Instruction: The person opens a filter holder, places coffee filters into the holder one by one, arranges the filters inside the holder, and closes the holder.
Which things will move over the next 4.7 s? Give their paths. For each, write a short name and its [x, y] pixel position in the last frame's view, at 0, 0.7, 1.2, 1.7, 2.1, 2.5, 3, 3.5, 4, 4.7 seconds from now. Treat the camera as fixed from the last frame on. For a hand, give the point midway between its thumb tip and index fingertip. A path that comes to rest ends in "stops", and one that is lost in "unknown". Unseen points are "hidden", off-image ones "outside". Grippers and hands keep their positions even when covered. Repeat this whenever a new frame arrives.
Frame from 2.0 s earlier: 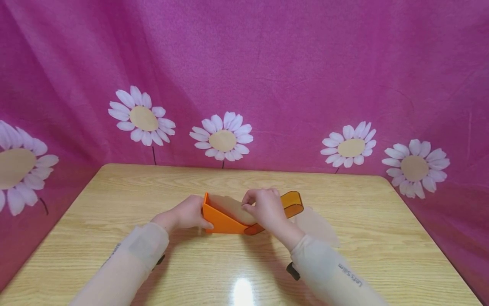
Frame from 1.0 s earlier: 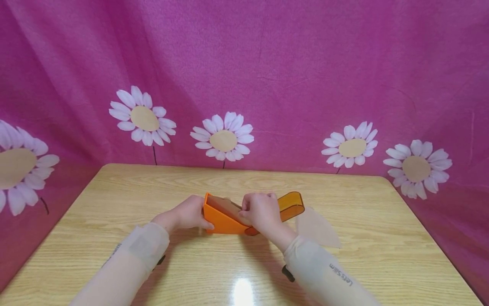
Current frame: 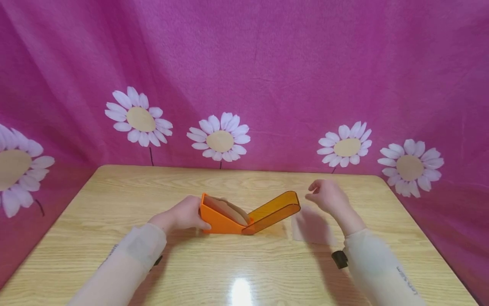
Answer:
brown paper coffee filter: [312, 226] [306, 225] [306, 224] [307, 223] [314, 207] [315, 203] [316, 195] [313, 176] [302, 167] [259, 180]
right hand: [308, 193] [313, 218] [313, 218] [315, 216] [321, 203] [320, 198] [321, 192] [323, 176] [312, 168] [273, 182]

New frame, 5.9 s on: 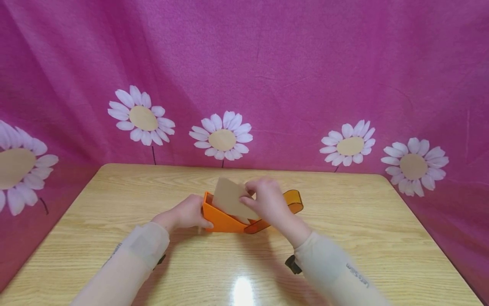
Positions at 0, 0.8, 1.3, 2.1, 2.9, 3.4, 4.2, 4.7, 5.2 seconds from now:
brown paper coffee filter: [233, 201] [226, 205] [226, 204] [225, 204] [223, 206] [223, 206] [226, 209] stops
right hand: [245, 198] [240, 208] [237, 206] [236, 201] [235, 208] [235, 210] [267, 184] [277, 197] [285, 200]

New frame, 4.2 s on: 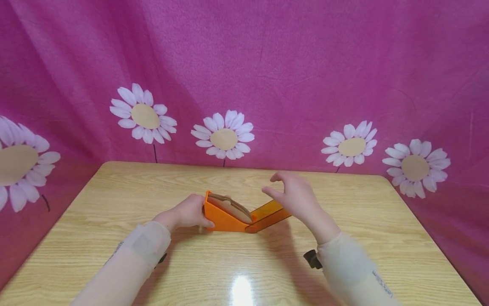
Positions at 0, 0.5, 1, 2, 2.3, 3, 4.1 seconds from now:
orange filter holder with hinged lid: [232, 221] [232, 221] [232, 222] [232, 221] [232, 221] [228, 219] [223, 214]
right hand: [269, 184] [279, 196] [286, 200] [267, 192] [257, 191] [233, 194] [231, 204]

